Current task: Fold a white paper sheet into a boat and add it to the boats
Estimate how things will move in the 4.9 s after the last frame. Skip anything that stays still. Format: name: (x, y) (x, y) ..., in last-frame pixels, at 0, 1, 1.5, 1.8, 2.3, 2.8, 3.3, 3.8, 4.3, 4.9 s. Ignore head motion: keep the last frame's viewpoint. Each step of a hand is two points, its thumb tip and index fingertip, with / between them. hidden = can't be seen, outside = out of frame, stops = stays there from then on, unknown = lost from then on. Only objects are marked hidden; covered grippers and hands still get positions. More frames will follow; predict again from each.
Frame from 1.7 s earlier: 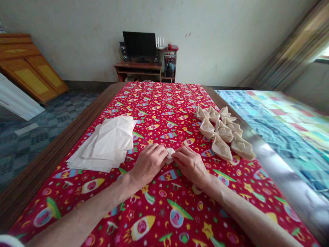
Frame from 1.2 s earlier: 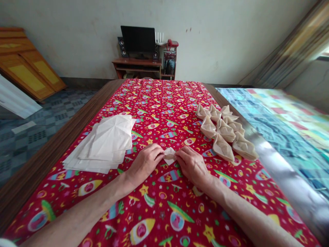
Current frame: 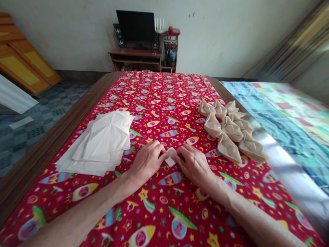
white folded paper boat: (171, 157) (173, 159) (176, 161) (175, 155) (173, 149) (175, 153) (178, 154) (173, 154) stops
left hand: (168, 154)/(163, 156) (172, 152)/(170, 153) (176, 155)/(176, 156) (172, 147)/(172, 149) (157, 144)/(156, 147) (160, 154)/(179, 147) (175, 170)/(180, 154) (165, 168)/(173, 156) (157, 161)/(164, 154) (162, 148)/(166, 150)
right hand: (176, 155)/(179, 159) (179, 158)/(179, 156) (180, 156)/(178, 158) (186, 151)/(185, 154) (191, 146)/(191, 149) (189, 149)/(190, 153) (187, 156)/(181, 150) (181, 175)/(175, 156) (186, 162)/(180, 158) (181, 154)/(184, 153)

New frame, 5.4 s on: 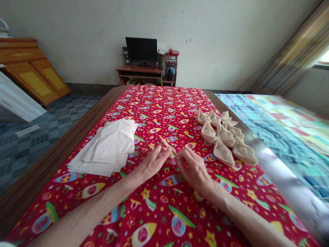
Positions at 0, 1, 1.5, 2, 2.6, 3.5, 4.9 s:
white folded paper boat: (170, 149) (173, 166) (173, 165) (172, 162) (179, 152) (224, 148) (228, 150)
left hand: (168, 149)/(171, 143) (168, 161)/(174, 149) (168, 161)/(175, 151) (172, 154)/(174, 157) (174, 155)/(173, 142) (176, 159)/(184, 158) (221, 157)/(222, 158)
right hand: (179, 159)/(180, 164) (177, 160)/(177, 165) (179, 160)/(178, 159) (175, 164)/(174, 166) (186, 156)/(184, 159) (235, 146)/(232, 150) (239, 149)/(233, 149)

